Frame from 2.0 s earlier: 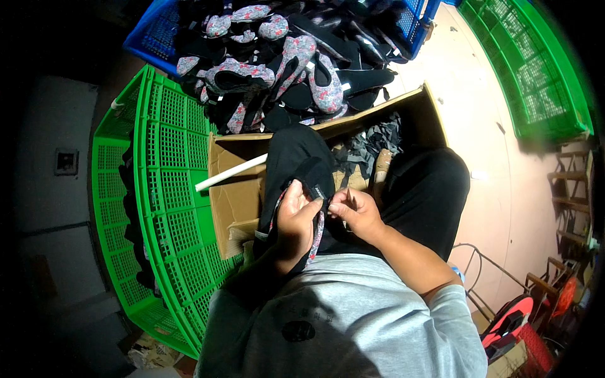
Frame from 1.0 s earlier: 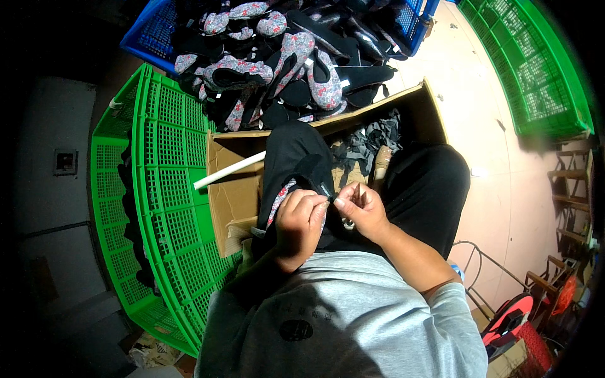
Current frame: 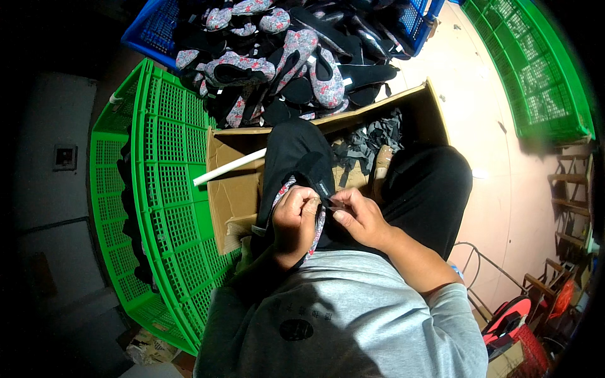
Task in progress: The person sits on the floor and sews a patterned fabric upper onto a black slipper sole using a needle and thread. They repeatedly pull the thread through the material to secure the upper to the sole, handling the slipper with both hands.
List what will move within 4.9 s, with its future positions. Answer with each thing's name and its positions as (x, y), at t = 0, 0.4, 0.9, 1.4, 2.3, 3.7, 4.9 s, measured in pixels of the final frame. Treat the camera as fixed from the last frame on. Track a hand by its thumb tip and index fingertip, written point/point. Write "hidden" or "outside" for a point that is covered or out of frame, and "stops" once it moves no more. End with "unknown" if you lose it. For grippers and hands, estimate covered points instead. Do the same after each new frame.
black slipper with floral lining: (302, 198) (301, 199) (303, 199) (303, 198) (297, 211) (299, 212) (313, 214)
small metal thread snips: (338, 207) (337, 206) (336, 203) (336, 203) (341, 206) (343, 200) (352, 197)
left hand: (314, 199)/(314, 199) (315, 199)/(316, 199) (318, 200)/(318, 198) (318, 198)/(317, 197) (276, 158)/(278, 150) (280, 194)/(274, 190) (312, 197)/(311, 189)
right hand: (336, 215)/(337, 199) (333, 214)/(337, 205) (330, 212)/(337, 203) (330, 212)/(336, 203) (325, 212)/(335, 202) (328, 207)/(335, 198) (336, 197)/(348, 193)

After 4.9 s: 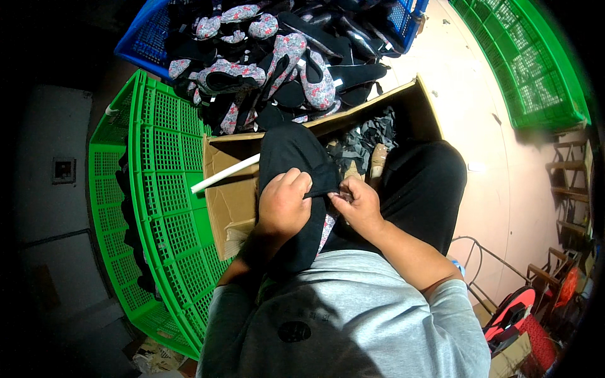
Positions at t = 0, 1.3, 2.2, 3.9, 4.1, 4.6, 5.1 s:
black slipper with floral lining: (308, 215) (305, 217) (297, 217) stops
small metal thread snips: (347, 197) (363, 183) (359, 183) (334, 195) stops
left hand: (306, 198)/(304, 191) (297, 197)/(293, 190) (280, 195)/(275, 190) (300, 196)/(304, 186) stops
right hand: (330, 197)/(343, 192) (353, 171)/(351, 181) (348, 174)/(347, 184) (329, 196)/(328, 185) (330, 196)/(329, 184) (325, 201)/(328, 188) (324, 202)/(329, 188)

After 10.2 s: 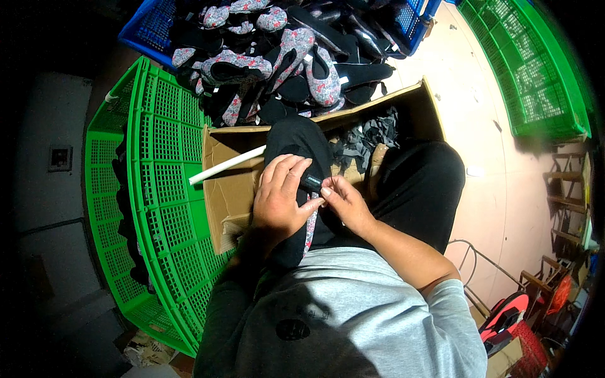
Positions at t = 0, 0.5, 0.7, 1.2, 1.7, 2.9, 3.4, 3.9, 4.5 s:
black slipper with floral lining: (299, 212) (289, 214) (291, 210) (283, 209) (269, 177) (296, 177) (295, 175) (285, 175) (284, 167)
small metal thread snips: (337, 192) (335, 194) (338, 191) (346, 183) (352, 184) (348, 201) (349, 201) (349, 202) (356, 181)
left hand: (313, 196)/(307, 161) (275, 187)/(267, 169) (274, 189)/(269, 174) (265, 178)/(265, 167) (244, 170)/(237, 153) (292, 168)/(293, 187) (292, 168)/(295, 185) (280, 171)/(284, 179) (280, 160)/(283, 171)
right hand: (322, 191)/(320, 188) (323, 191)/(322, 192) (325, 189)/(323, 191) (330, 187)/(330, 180) (339, 193)/(335, 181) (333, 206)/(331, 196) (332, 205)/(336, 201) (335, 205)/(338, 202) (346, 181)/(337, 183)

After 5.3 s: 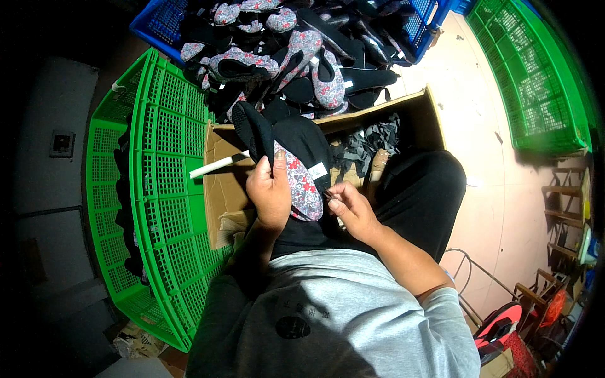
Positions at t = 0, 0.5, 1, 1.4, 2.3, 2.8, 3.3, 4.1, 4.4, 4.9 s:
small metal thread snips: (334, 197) (331, 195) (331, 195) (331, 195) (331, 195) (330, 195) (335, 196) (345, 190) (346, 190) (338, 210)
right hand: (330, 203)/(330, 195) (329, 203)/(329, 196) (329, 202)/(329, 196) (329, 202)/(328, 197) (329, 201)/(328, 197) (329, 200)/(329, 197) (330, 198)/(331, 197) (333, 188)/(334, 186) (332, 190)/(334, 196) (318, 218)/(327, 208)

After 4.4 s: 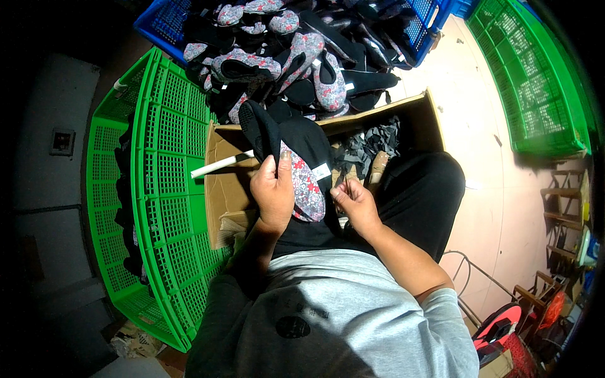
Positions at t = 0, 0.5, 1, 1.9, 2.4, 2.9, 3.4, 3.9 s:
black slipper with floral lining: (287, 164) (288, 164) (279, 172) (280, 157) (284, 156) (360, 155) (362, 192) (332, 192)
small metal thread snips: (347, 190) (339, 210) (337, 204) (348, 187) hidden hidden hidden hidden
left hand: (287, 155)/(283, 174) (287, 155)/(283, 174) (304, 193)/(289, 189) (253, 146)/(268, 139) (305, 165)/(297, 171) (381, 171)/(381, 158) (359, 184)/(363, 176) (323, 187)/(319, 182)
right hand: (333, 190)/(335, 196) (320, 217)/(329, 208) (323, 206)/(328, 204) (338, 183)/(336, 193) (355, 178)/(354, 166) (407, 184)/(416, 173) (376, 210)/(392, 207) (340, 214)/(350, 207)

